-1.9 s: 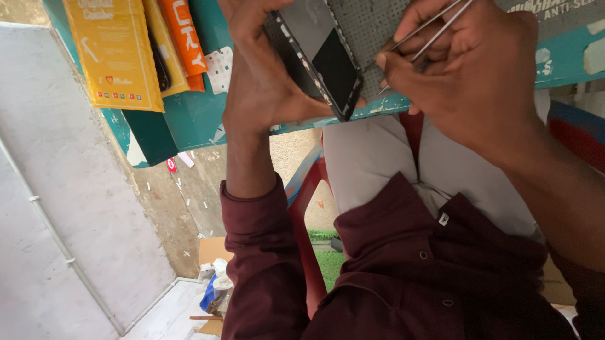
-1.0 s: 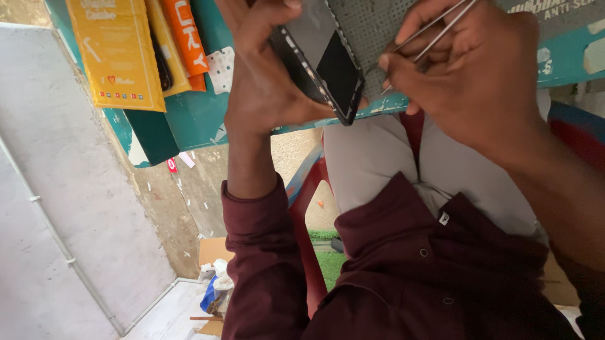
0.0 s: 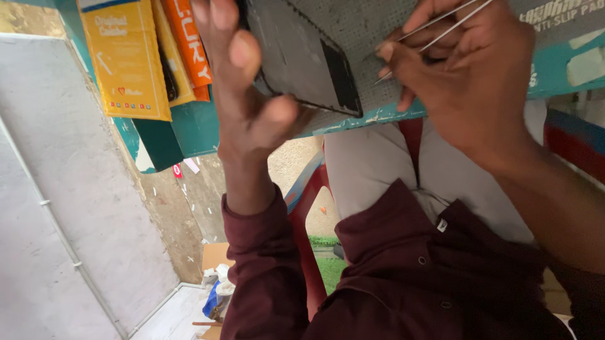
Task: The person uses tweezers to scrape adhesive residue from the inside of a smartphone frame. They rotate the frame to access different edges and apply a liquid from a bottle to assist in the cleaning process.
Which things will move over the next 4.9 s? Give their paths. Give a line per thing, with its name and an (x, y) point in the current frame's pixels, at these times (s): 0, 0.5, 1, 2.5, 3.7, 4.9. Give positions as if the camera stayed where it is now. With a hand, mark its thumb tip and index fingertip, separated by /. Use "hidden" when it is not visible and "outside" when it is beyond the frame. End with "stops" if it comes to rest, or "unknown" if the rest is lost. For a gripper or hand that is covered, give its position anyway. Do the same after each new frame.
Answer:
black and grey smartphone frame: (301, 59) (285, 89) (268, 78) stops
metal tweezers: (433, 33) (416, 7) outside outside stops
left hand: (316, 102)/(245, 65) (352, 126)/(253, 149) (333, 127)/(213, 131) (343, 120)/(226, 146) (343, 119)/(229, 147) (333, 128)/(210, 130)
right hand: (393, 43)/(412, 25) (372, 19)/(382, 22) (351, 11)/(361, 2) (346, 13)/(361, 21) (350, 18)/(367, 26) (345, 14)/(360, 24)

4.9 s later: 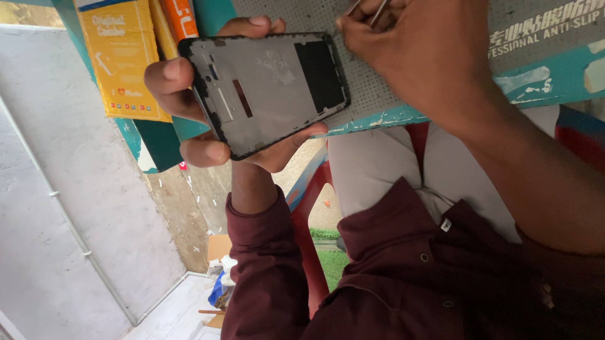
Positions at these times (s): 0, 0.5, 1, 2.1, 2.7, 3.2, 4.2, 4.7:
black and grey smartphone frame: (265, 91) (255, 64) (294, 44) (333, 49) (331, 53) (322, 57) stops
metal tweezers: (369, 11) (372, 10) (477, 19) (455, 55) (464, 63) (431, 52) (427, 44) (409, 7)
left hand: (333, 138)/(211, 143) (322, 108)/(167, 113) (302, 80)/outside (352, 136)/(300, 16) (350, 126)/(296, 41) (343, 128)/(293, 45) (343, 125)/(298, 44) (344, 126)/(305, 45)
right hand: (348, 21)/(363, 31) (348, 23)/(362, 19) (397, 51)/(424, 35) (394, 83)/(409, 56) (410, 72)/(425, 74) (380, 81)/(403, 49) (387, 67)/(403, 34) (381, 37)/(380, 44)

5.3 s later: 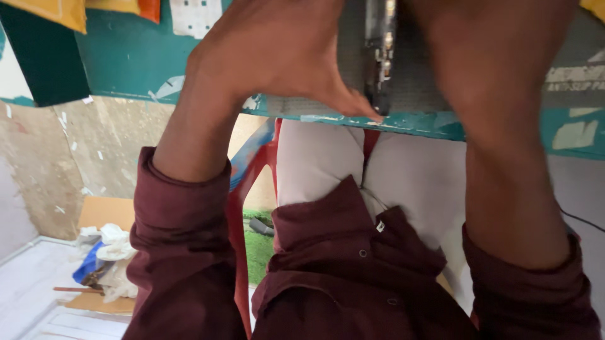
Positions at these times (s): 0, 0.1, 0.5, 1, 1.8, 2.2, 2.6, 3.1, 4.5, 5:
black and grey smartphone frame: (372, 33) (375, 35) (365, 28) (352, 19) outside outside outside outside (411, 116) (385, 114)
metal tweezers: (461, 16) (456, 18) (455, 21) (482, 44) (480, 47) (489, 46) (496, 44) (501, 37) outside outside
small black brush: hidden hidden hidden hidden hidden hidden hidden hidden (493, 190) (425, 196)
right hand: outside/(442, 9) (425, 7)/(439, 17) (407, 22)/(438, 16) (396, 64)/(448, 40) (397, 77)/(445, 37) (404, 65)/(457, 28) (406, 69)/(469, 28) (436, 46)/(458, 50) (490, 202)/(519, 184) (471, 210)/(452, 214)

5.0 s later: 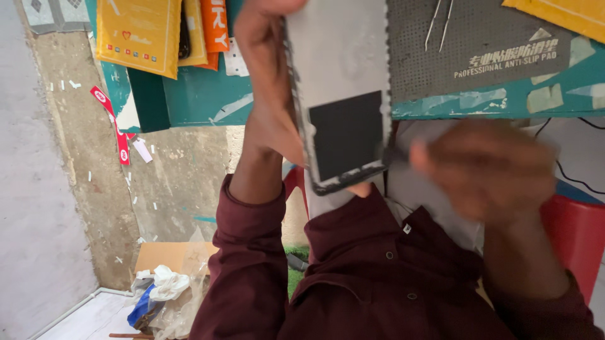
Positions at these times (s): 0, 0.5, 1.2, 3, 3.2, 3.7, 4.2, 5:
black and grey smartphone frame: (340, 76) (345, 91) (365, 98) (323, 136) (317, 126) (323, 101) (325, 98) (325, 88)
small black brush: (399, 154) (411, 122) (416, 126) hidden hidden hidden hidden hidden
left hand: (362, 184)/(295, 8) (354, 207)/(306, 10) (354, 241)/(332, 53) (331, 263)/(266, 65) (333, 256)/(254, 52) (334, 244)/(265, 7) (332, 241)/(264, 3) (333, 233)/outside
right hand: (438, 160)/(420, 161) (434, 96)/(440, 107) (448, 123)/(436, 131) unknown

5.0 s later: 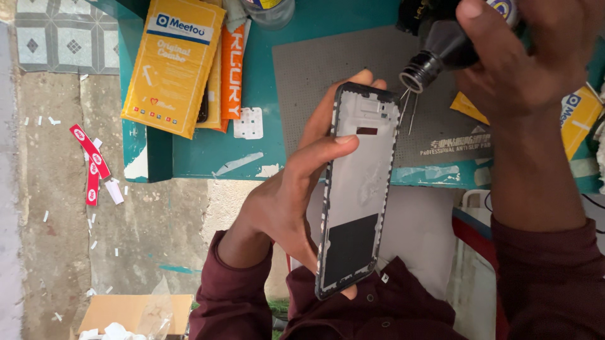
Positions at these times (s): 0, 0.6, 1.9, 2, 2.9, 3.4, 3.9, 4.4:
black and grey smartphone frame: (357, 189) (354, 185) (343, 166) (340, 166) (313, 149) (308, 146) (298, 136) (290, 129)
black bottle with needle tip: (460, 38) (459, 41) (456, 60) (454, 60) (438, 70) (437, 75) (439, 79) (438, 81)
left hand: (346, 296)/(345, 141) (343, 295)/(339, 139) (359, 273)/(321, 126) (359, 273)/(317, 127) (356, 255)/(271, 107) (356, 251)/(256, 104) (359, 238)/(246, 96) (358, 224)/(234, 83)
right hand: (477, 30)/(469, 17) (473, 33)/(459, 26) (444, 59)/(443, 52) (444, 57)/(440, 53) (428, 76)/(430, 82) (424, 80)/(426, 87) (428, 81)/(433, 95) (419, 88)/(430, 101)

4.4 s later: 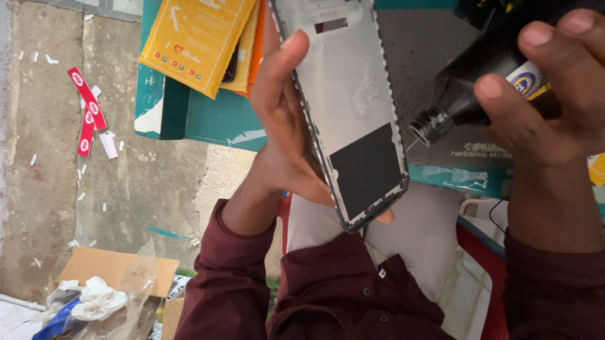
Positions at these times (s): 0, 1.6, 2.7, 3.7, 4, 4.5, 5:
black and grey smartphone frame: (342, 99) (387, 95) (382, 97) stops
metal tweezers: (457, 105) (457, 105) hidden (455, 13) (452, 16) (445, 24) (436, 29)
left hand: (391, 216)/(292, 32) (387, 171)/(398, 54) (372, 177)/(381, 45) (380, 172)/(387, 42) (378, 173)/(391, 38) (375, 174)/(387, 44) (372, 176)/(383, 45)
right hand: (468, 79)/(486, 94) (482, 69)/(517, 61) unknown

